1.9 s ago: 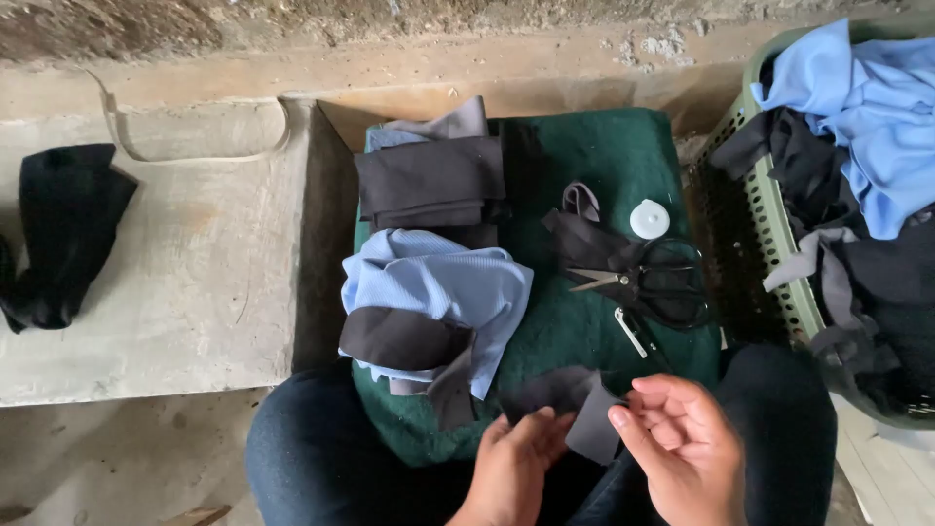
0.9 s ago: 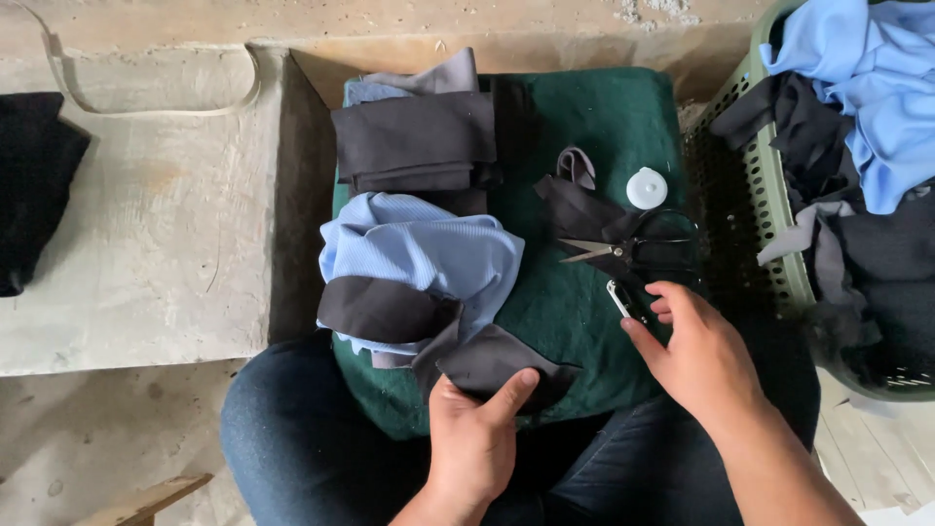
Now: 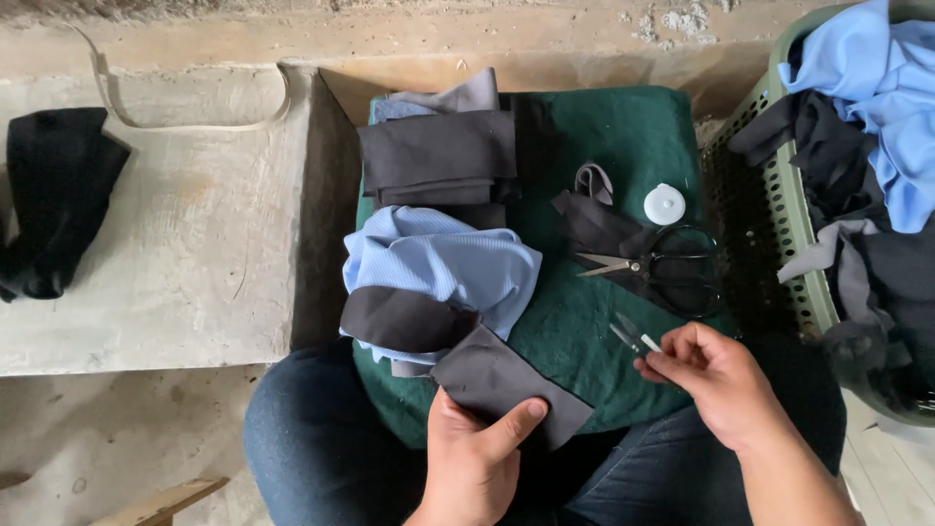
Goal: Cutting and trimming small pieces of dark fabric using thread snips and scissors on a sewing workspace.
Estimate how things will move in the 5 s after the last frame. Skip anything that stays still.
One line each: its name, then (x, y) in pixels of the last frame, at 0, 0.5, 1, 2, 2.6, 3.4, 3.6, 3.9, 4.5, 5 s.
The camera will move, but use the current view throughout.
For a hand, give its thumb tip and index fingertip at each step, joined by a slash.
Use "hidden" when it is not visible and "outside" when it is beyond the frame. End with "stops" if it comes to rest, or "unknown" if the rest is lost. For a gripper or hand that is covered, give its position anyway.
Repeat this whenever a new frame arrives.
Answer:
dark gray fabric strip: (508, 384) (506, 389) (511, 406) (571, 460) (574, 445) (595, 431) (573, 447) (559, 410) (541, 415) (525, 413)
small thread snips: (637, 339) (659, 389) (660, 394) (815, 296) (793, 352) (700, 356) (637, 386) (641, 395) (628, 407) (617, 411)
left hand: (540, 403)/(506, 388) (539, 408)/(504, 387) (548, 434)/(522, 411) outside/(592, 428) (580, 516)/(571, 390) (513, 473)/(581, 430) (546, 482)/(568, 416) (580, 502)/(576, 419) (526, 444)/(492, 358) (538, 434)/(496, 359)
right hand: (653, 359)/(689, 370) (639, 398)/(619, 411) (611, 400)/(607, 411) (764, 288)/(763, 302) (730, 348)/(724, 343) (642, 361)/(648, 348) (604, 386)/(593, 413) (577, 416)/(584, 382) (560, 445)/(565, 363) (556, 450)/(562, 359)

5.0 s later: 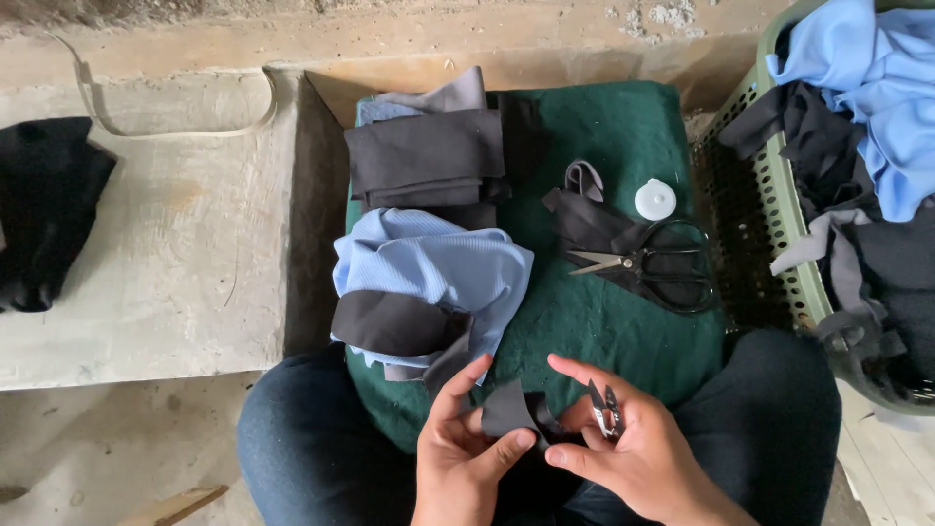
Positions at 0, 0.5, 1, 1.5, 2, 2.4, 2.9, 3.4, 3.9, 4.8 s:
dark gray fabric strip: (517, 413) (511, 397) (512, 415) (519, 419) (545, 462) (547, 466) (556, 455) (554, 462) (559, 456) (550, 433)
small thread snips: (606, 409) (610, 412) (618, 398) (627, 391) (705, 340) (859, 301) (653, 405) (705, 372) (649, 395) (607, 428)
left hand: (530, 435)/(486, 359) (515, 414)/(494, 368) (544, 434)/(523, 403) (544, 446)/(524, 403) (572, 499)/(570, 442) (568, 505)/(568, 443) (578, 499)/(572, 422) (578, 508)/(572, 428) (583, 489)/(580, 423) (539, 430)/(537, 437)
right hand: (549, 450)/(553, 358) (550, 440)/(553, 375) (559, 424)/(555, 383) (579, 412)/(567, 375) (649, 348)/(644, 328) (797, 287)/(803, 275) (601, 438)/(594, 345) (643, 385)/(642, 343) (604, 425)/(594, 410) (559, 444)/(588, 452)

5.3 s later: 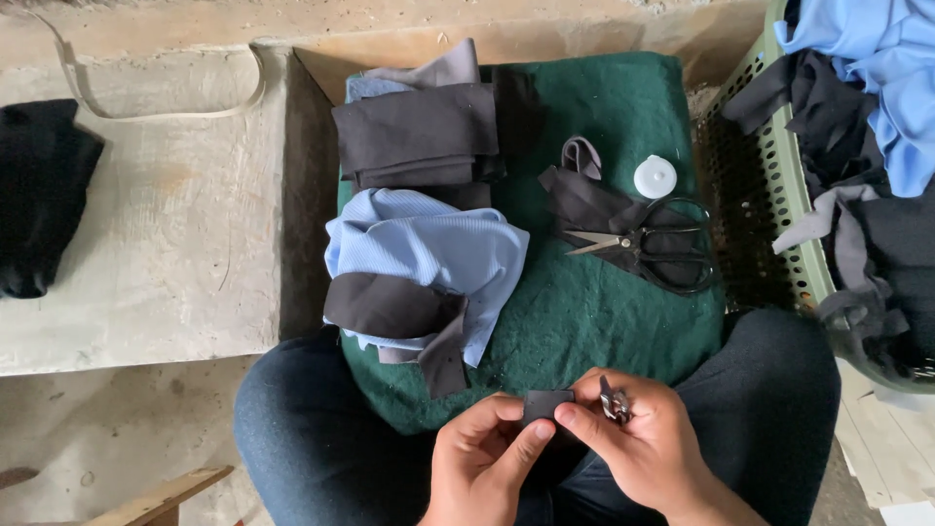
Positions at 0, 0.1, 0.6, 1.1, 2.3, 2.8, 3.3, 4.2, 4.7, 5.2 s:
dark gray fabric strip: (546, 412) (534, 405) (501, 396) (503, 398) (479, 372) (489, 376) (503, 372) (545, 376) (527, 376) (522, 373)
small thread snips: (614, 400) (600, 398) (579, 410) (582, 407) (615, 370) (624, 372) (623, 373) (659, 406) (629, 403) (628, 401)
left hand: (549, 425)/(548, 422) (525, 412)/(516, 414) (473, 386)/(475, 381) (486, 398)/(490, 383) (433, 361)/(411, 337) (444, 360)/(431, 347) (456, 366)/(456, 337) (537, 383)/(533, 372) (513, 372)/(501, 364) (511, 371)/(498, 363)
right hand: (565, 405)/(584, 425) (540, 444)/(561, 417) (530, 428)/(553, 431) (532, 424)/(552, 428) (569, 381)/(574, 381) (580, 379)/(582, 386) (577, 383)/(579, 389) (604, 405)/(605, 410) (576, 406)/(583, 417) (573, 407)/(583, 417)

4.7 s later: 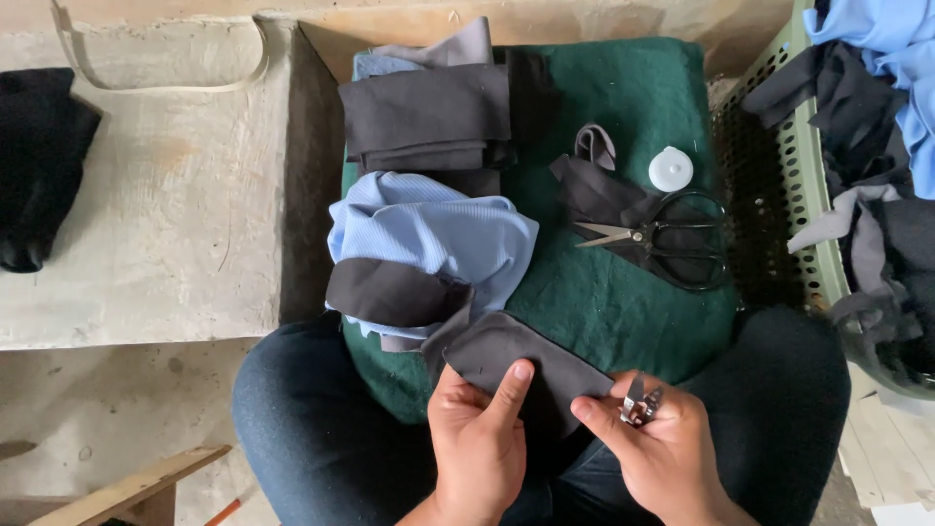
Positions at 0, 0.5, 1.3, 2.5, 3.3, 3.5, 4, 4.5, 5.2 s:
dark gray fabric strip: (535, 371) (530, 368) (513, 365) (492, 365) (486, 372) stops
small thread snips: (638, 402) (638, 400) (648, 387) (608, 414) (596, 421) (592, 421) (591, 422) (592, 423) (601, 427)
left hand: (522, 366)/(509, 358) (520, 366)/(507, 357) (553, 388)/(511, 355) (542, 395)/(492, 342) (537, 403)/(481, 349) (538, 408)/(477, 346) stops
right hand: (584, 403)/(589, 415) (580, 404)/(590, 414) (591, 392)/(594, 384) (613, 417)/(576, 409) (602, 433)/(573, 420) (598, 434)/(576, 436) (595, 434)/(568, 435) (595, 434)/(565, 426) (595, 432)/(569, 420)

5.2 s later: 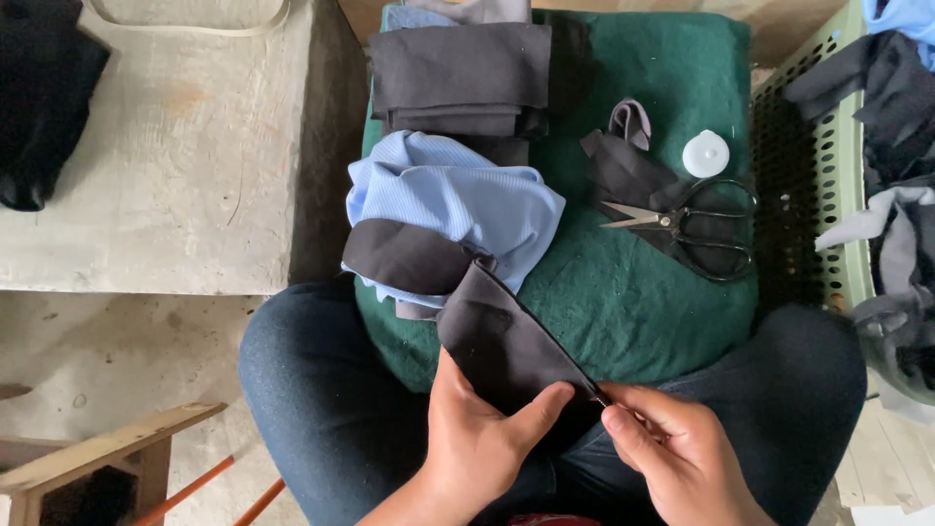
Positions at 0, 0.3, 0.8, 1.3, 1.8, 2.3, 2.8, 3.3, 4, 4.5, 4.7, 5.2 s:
dark gray fabric strip: (507, 343) (506, 345) (484, 338) (500, 348) (507, 348) (507, 352) (512, 340) (568, 376) (565, 374) (550, 347) stops
small thread snips: (614, 408) (614, 408) (645, 321) (608, 284) stops
black-handled scissors: (679, 222) (679, 222) (679, 222) (679, 222) (682, 226) (690, 227) (819, 281) (697, 337) (696, 326) (677, 346) (675, 353) (671, 359)
left hand: (565, 387)/(498, 313) (561, 385)/(499, 313) (543, 382)/(468, 302) (556, 397)/(498, 316) (560, 398)/(511, 316) (566, 396)/(498, 310) (566, 389)/(499, 296) (617, 459)/(604, 341) (623, 468)/(600, 339) (554, 344)/(552, 341) (559, 351)/(543, 352) (536, 338)/(536, 301)
right hand: (610, 412)/(581, 399) (610, 412)/(579, 402) (626, 335)/(636, 298) (717, 253)/(713, 210) (718, 262)/(713, 212) (725, 261)/(705, 214) (711, 311)/(725, 314) (591, 373)/(618, 361) (585, 362)/(607, 355) (581, 388)/(604, 381) stops

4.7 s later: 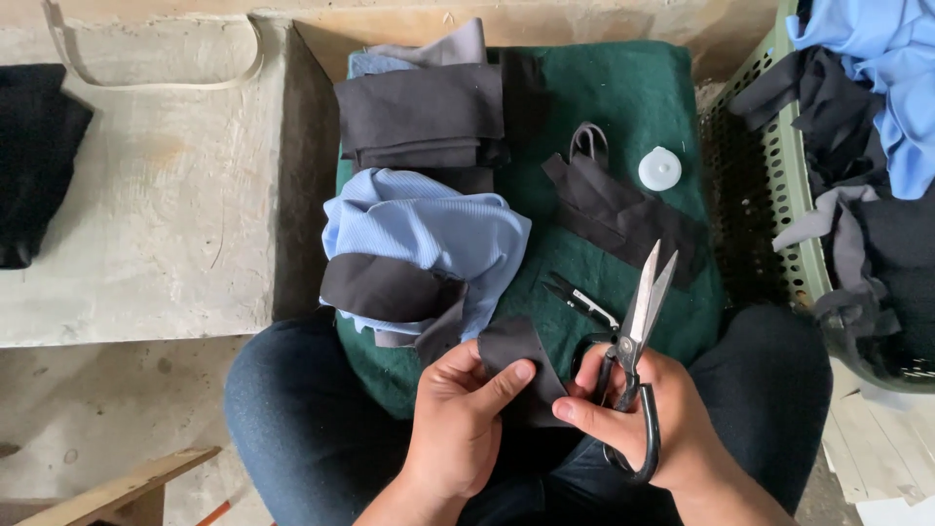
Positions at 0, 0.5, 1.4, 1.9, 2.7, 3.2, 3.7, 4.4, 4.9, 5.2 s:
dark gray fabric strip: (526, 368) (523, 363) (564, 422) (560, 393) (545, 380) (511, 370) (509, 378) (480, 365) (463, 353) (463, 351)
black-handled scissors: (627, 359) (628, 365) (647, 318) (656, 303) (647, 303) (633, 363) (637, 367) (587, 423) (572, 436) (571, 438)
left hand: (530, 366)/(515, 368) (507, 355)/(506, 320) (587, 449)/(579, 418) (585, 459)/(583, 435) (576, 437)/(577, 416) (542, 398)/(534, 376) (538, 396)/(527, 363) (512, 381)/(500, 355) stops
right hand: (558, 407)/(580, 395) (559, 405)/(581, 394) (571, 362)/(596, 350) (580, 340)/(605, 331) (574, 342)/(593, 330) (561, 412)/(581, 393) (569, 409)/(587, 395) (608, 480)/(564, 442) (565, 509)/(566, 475) (579, 509)/(571, 477)

